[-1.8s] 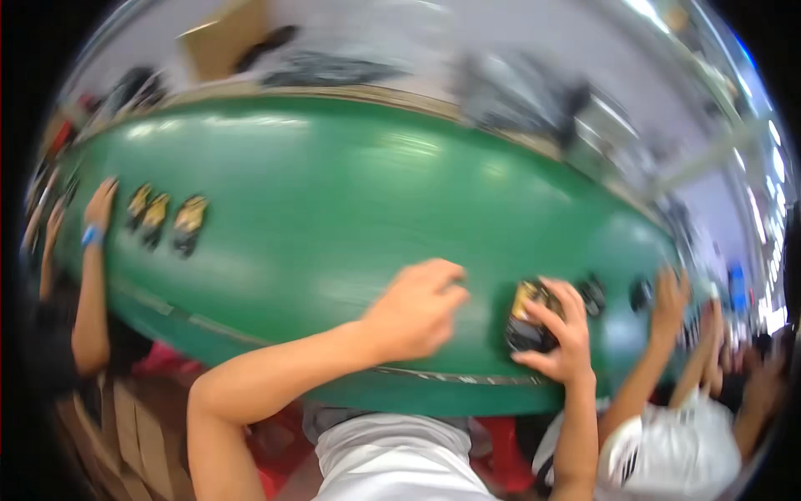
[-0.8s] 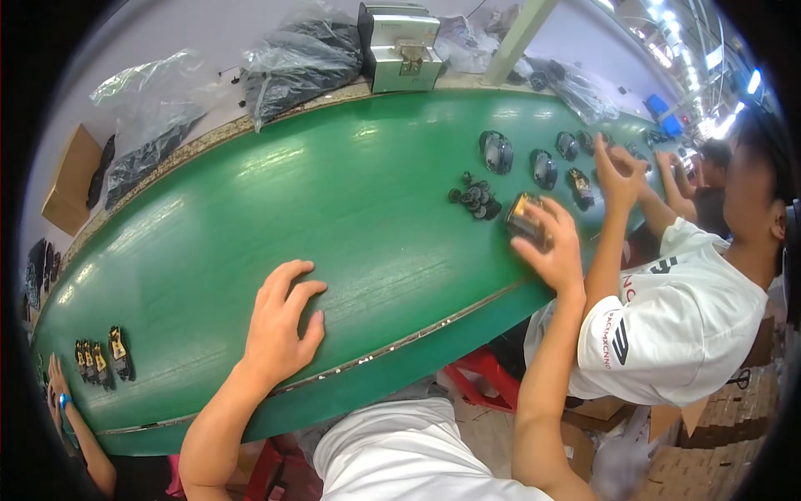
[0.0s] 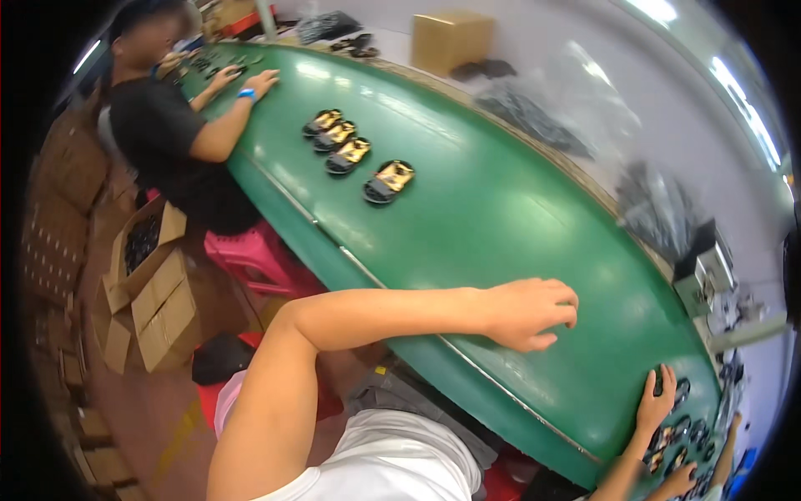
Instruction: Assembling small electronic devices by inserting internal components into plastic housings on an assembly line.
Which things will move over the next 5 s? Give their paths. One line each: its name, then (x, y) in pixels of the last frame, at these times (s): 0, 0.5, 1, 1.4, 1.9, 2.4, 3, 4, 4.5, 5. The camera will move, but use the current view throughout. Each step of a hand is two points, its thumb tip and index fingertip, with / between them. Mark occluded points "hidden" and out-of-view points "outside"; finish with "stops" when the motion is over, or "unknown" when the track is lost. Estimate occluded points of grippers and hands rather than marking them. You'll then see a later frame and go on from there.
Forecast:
black mouse base with yellow circuit board: (389, 182) (389, 182) (389, 182) (389, 182) (444, 222) (492, 274) (492, 274) (492, 274) (548, 363) (554, 368)
black mouse base with yellow circuit board: (348, 155) (357, 144) (360, 160) (363, 170) (406, 212) (466, 312) stops
black mouse base with yellow circuit board: (334, 137) (334, 137) (334, 137) (334, 137) (334, 137) (334, 137) (334, 137) (483, 260) (467, 268) (467, 268)
black mouse base with yellow circuit board: (322, 123) hidden hidden hidden (381, 154) (431, 185) (431, 185) (477, 222) (460, 227) (460, 227)
black mouse base with orange circuit board: hidden hidden (324, 121) (319, 124) (340, 155) (360, 151) (404, 163) (413, 223) stops
bunch of black scroll wheels: (658, 383) (617, 324) (613, 330) (614, 333) (605, 335) (603, 344) (604, 341) (612, 342) (611, 348) (626, 339)
left hand: (546, 341)/(564, 326) (381, 149)/(357, 119) (413, 144)/(382, 115) (384, 134)/(350, 118) (438, 194)/(393, 147) (452, 183)/(429, 144) (417, 177)/(407, 167) (507, 266)/(509, 204) (534, 388)/(569, 338) (538, 380)/(570, 338)
right hand: (654, 376)/(664, 368) (611, 319)/(614, 303) (608, 326)/(610, 307) (608, 328)/(610, 312) (595, 333)/(598, 315) (594, 339)/(595, 323) (596, 337)/(596, 323) (598, 337)/(608, 319) (595, 356)/(606, 326) (597, 353)/(607, 334)

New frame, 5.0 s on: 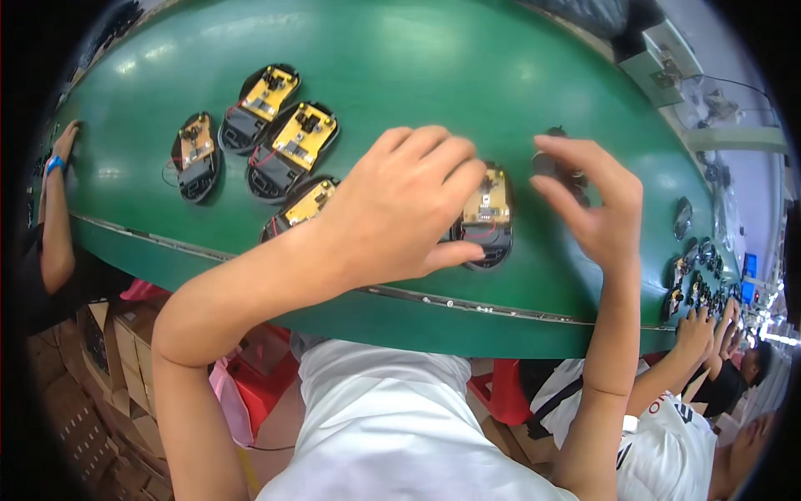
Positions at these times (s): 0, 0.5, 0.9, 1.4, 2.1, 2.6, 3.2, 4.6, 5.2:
black mouse base with yellow circuit board: (486, 215) (489, 218) (495, 223) (494, 229) (493, 227) (499, 228) (503, 237) (538, 248) (549, 236)
black mouse base with yellow circuit board: (302, 210) (302, 210) (302, 210) (302, 210) (302, 210) (302, 210) (302, 210) (302, 210) (403, 236)
black scroll wheel: (544, 164) (490, 174) (497, 178) (500, 183) (501, 188) (502, 193) (504, 200) hidden hidden
left hand: (461, 249)/(481, 173) (474, 198)/(461, 168) (485, 172)/(496, 144) (499, 186)/(511, 149) (488, 193)/(497, 156) (481, 194)/(505, 167) (487, 202)/(505, 169) (528, 215)/(547, 190) (379, 301)/(408, 266)
right hand: (538, 181)/(542, 148) (499, 190)/(497, 157) (516, 188)/(517, 160) (524, 195)/(522, 175) (513, 204)/(512, 180) (518, 208)/(521, 192) (519, 211)/(523, 197) (556, 204)/(560, 170) (507, 276)/(536, 188)

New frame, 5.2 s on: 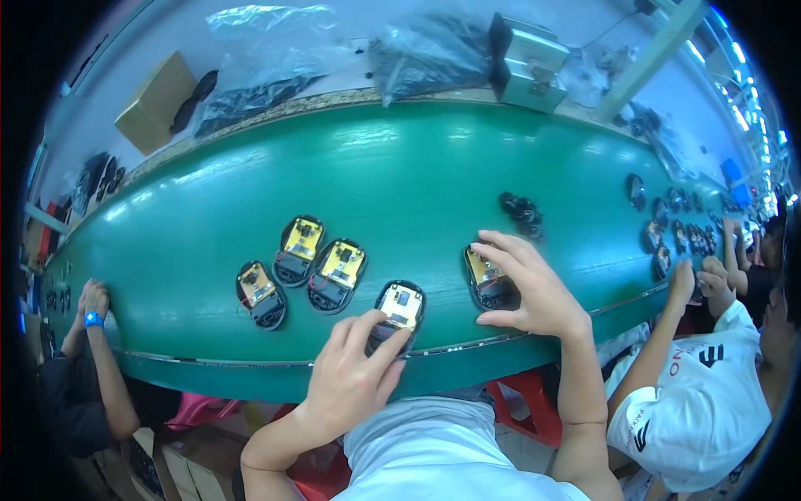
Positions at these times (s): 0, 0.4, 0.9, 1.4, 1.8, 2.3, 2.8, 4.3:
black mouse base with yellow circuit board: (492, 277) (584, 281) (593, 272) (602, 264) stops
black mouse base with yellow circuit board: (396, 316) (426, 292) (431, 290) (426, 289) (427, 290) (444, 297) (467, 299) (475, 297)
black scroll wheel: hidden hidden (548, 238) (477, 272) (435, 269) (451, 264) hidden hidden
left hand: (394, 367)/(404, 334) (430, 352)/(442, 315) (427, 356)/(440, 317) (429, 352)/(440, 311) (414, 348)/(423, 309) (434, 275)/(441, 249) (467, 275)/(466, 252) (476, 270)/(470, 258)
right hand: (485, 317)/(478, 244) (575, 308)/(574, 265) (547, 250)/(551, 230) (480, 282)/(472, 264) (440, 277)/(437, 260) (457, 272)/(456, 250) (471, 265)/(472, 245) (478, 261)/(482, 246)

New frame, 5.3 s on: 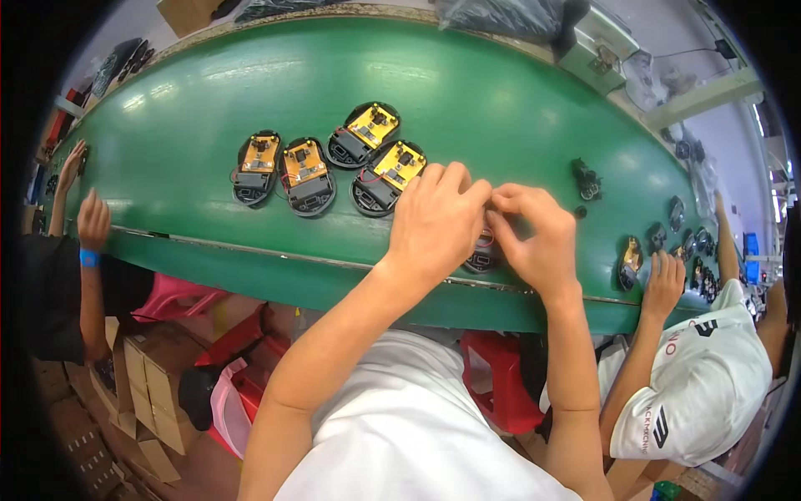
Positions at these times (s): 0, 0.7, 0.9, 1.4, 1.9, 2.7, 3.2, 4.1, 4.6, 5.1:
black mouse base with yellow circuit board: (389, 178) (389, 178) (400, 170) (409, 201) (412, 199) (416, 204) (452, 225) hidden hidden hidden
black scroll wheel: (581, 212) (581, 212) (579, 212) (574, 212) (473, 184) (409, 172) hidden hidden hidden hidden
left hand: (475, 208)/(478, 199) (472, 211)/(483, 186) (394, 201)/(408, 174) (397, 260)/(415, 224) (388, 226)/(408, 203) (379, 218)/(405, 191) (443, 200)/(438, 185) (455, 195)/(451, 179) (453, 198)/(447, 186) (459, 199)/(451, 187)
right hand: (496, 214)/(504, 205) (500, 205)/(498, 188) (586, 211)/(593, 200) (570, 216)/(581, 208) (472, 199)/(471, 164) (421, 184)/(419, 163) (449, 193)/(445, 177) (449, 192)/(451, 173) (455, 190)/(455, 172) (463, 188)/(460, 174)

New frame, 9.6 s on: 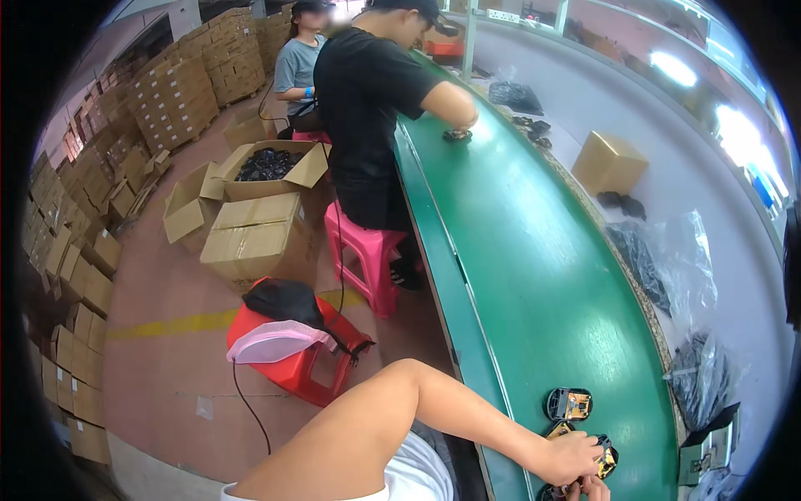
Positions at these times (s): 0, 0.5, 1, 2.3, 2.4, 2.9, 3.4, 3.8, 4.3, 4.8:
black mouse base with yellow circuit board: hidden (535, 484) (531, 485) hidden hidden outside (515, 499) outside outside (513, 497)
left hand: (569, 479)/(577, 473) (574, 467)/(585, 463) (572, 475)/(583, 471) (584, 490)/(599, 489) (583, 492)/(597, 489) (580, 478)/(591, 475) (573, 485)/(588, 483) stops
right hand: (579, 485)/(588, 479) (579, 476)/(589, 468) (579, 479)/(584, 475) (594, 491)/(597, 486) (593, 490)/(597, 483) (583, 492)/(599, 484) (579, 499)/(593, 497) (584, 500)/(593, 497) (579, 500)/(592, 497) (580, 496)/(587, 495)

